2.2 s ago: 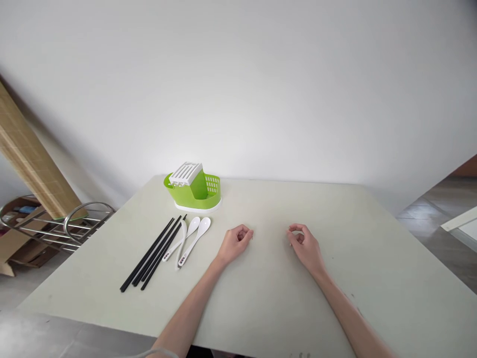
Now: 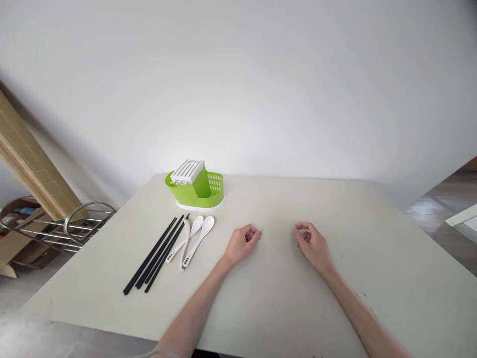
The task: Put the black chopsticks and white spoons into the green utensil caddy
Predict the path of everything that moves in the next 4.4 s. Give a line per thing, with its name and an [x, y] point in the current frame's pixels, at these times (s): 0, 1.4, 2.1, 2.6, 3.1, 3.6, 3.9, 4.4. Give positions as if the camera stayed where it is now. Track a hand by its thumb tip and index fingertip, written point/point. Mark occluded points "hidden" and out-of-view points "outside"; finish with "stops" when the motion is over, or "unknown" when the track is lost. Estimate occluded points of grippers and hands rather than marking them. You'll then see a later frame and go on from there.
pair of black chopsticks: [151, 255] hidden [153, 252] [146, 248] [145, 234] [197, 220] [247, 251] [248, 251]
pair of black chopsticks: [160, 253] hidden [153, 254] [146, 250] [144, 235] [196, 221] [244, 251] [246, 253]
pair of black chopsticks: [165, 256] [165, 256] [156, 257] [147, 253] [145, 236] [195, 222] [242, 252] [248, 256]
left hand: [261, 231]/[257, 241] [176, 222]/[172, 227] [163, 247]/[153, 245] [145, 248]/[145, 249] [145, 239]/[144, 244] [192, 227]/[191, 233] [241, 250]/[239, 257] unknown

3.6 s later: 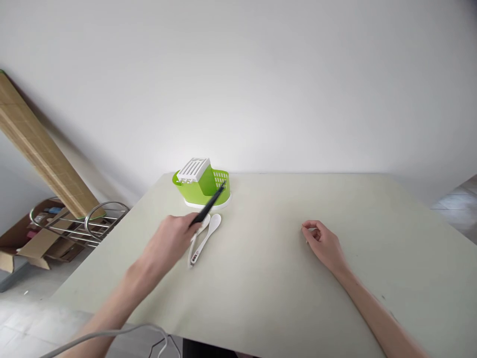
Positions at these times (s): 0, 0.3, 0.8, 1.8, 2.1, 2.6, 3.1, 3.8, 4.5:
bunch of white spoons: [203, 237] [203, 237] [203, 237] [204, 229] [204, 230] [205, 230] [230, 227] [344, 269] [323, 271]
pair of black chopsticks: [200, 218] [249, 247] stops
pair of black chopsticks: [200, 218] [250, 248] [253, 251] [258, 256] stops
pair of black chopsticks: [201, 219] [250, 248] [255, 252] [265, 259] stops
left hand: [198, 224]/[197, 230] [248, 247]/[246, 254] unknown
right hand: [303, 229]/[303, 229] [304, 228]/[303, 229] [304, 227]/[303, 228] [305, 228]/[303, 228] [305, 228]/[304, 228] [305, 228]/[303, 228] [289, 238]/[287, 232] [341, 241]/[327, 245] [318, 249]/[319, 233]

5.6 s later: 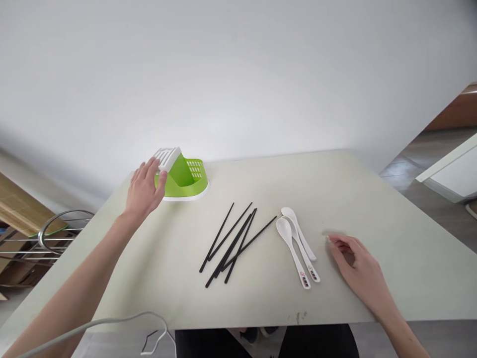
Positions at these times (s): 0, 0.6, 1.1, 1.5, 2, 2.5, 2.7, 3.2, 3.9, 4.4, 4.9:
green utensil caddy: [179, 176] [230, 169] [259, 179] stops
pair of black chopsticks: [221, 234] [221, 234] [221, 234] [221, 234] [221, 234] [221, 234] [221, 234] [221, 234] [217, 228] [216, 225] [208, 215]
left hand: [165, 173]/[163, 160] [235, 162]/[230, 152] [277, 175]/[264, 166] [223, 177]/[223, 173] [212, 210]/[210, 213] [216, 214]/[214, 217] [217, 214]/[215, 218] [218, 214]/[215, 218] [224, 219]/[218, 220] [222, 231]/[220, 224] [209, 225]/[211, 223]

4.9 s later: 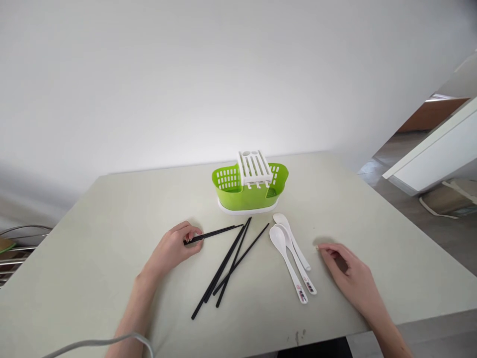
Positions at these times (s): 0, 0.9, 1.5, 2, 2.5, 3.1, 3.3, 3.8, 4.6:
pair of black chopsticks: [198, 238] [170, 217] [179, 232] [196, 240] [197, 241] [206, 240] [209, 245] [227, 247] [195, 222]
left hand: [199, 242]/[200, 238] [170, 216]/[177, 228] [179, 218]/[176, 229] [194, 224]/[196, 236] [199, 231]/[211, 240] [214, 241]/[234, 249] [219, 244]/[238, 255] [215, 236]/[230, 245] [181, 218]/[194, 219]
right hand: [324, 252]/[319, 251] [324, 254]/[320, 251] [322, 259]/[319, 256] [223, 278]/[212, 267] [220, 274]/[210, 272] [227, 273]/[218, 277] [238, 274]/[229, 269] [261, 265]/[254, 257] [345, 254]/[339, 249]

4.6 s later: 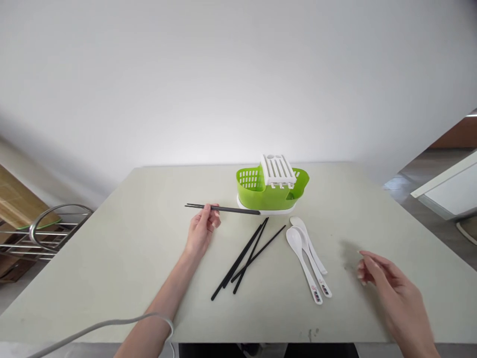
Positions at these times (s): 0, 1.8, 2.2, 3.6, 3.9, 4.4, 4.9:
pair of black chopsticks: [222, 209] [241, 163] stops
pair of black chopsticks: [239, 260] [239, 260] [239, 260] [210, 210] [242, 239] [242, 251] [244, 252]
left hand: [211, 204]/[219, 207] [242, 160]/[235, 163] [222, 177]/[223, 191] [216, 215]/[211, 212] [235, 228]/[237, 228] [227, 240]/[232, 240] [235, 244]/[240, 245]
right hand: [364, 258]/[358, 255] [355, 260]/[348, 258] [354, 260]/[348, 258] [359, 268]/[351, 262] [299, 304]/[282, 272] [284, 294]/[263, 268] [279, 294]/[261, 271]

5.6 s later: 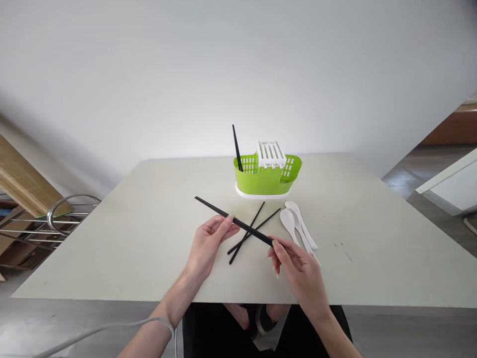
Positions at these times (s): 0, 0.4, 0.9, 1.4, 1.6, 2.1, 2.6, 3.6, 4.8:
pair of black chopsticks: [236, 222] [241, 223] [238, 215] [201, 134] [218, 132] [237, 144] [236, 147] stops
pair of black chopsticks: [250, 232] [250, 232] [250, 232] [250, 232] [250, 232] [250, 232] [250, 232] [235, 220] [238, 221]
left hand: [234, 218]/[234, 222] [226, 213]/[228, 216] [219, 201]/[220, 206] [192, 126]/[188, 133] [215, 123]/[210, 129] [235, 142]/[232, 146] [239, 147]/[233, 152] [221, 233]/[232, 232] [243, 222]/[242, 226]
right hand: [277, 244]/[267, 241] [286, 248]/[276, 243] [304, 249]/[293, 237] [358, 237]/[351, 235] [351, 239]/[344, 235] [351, 238]/[344, 235] [349, 238]/[342, 236] [345, 241]/[342, 239] [260, 243]/[248, 247]

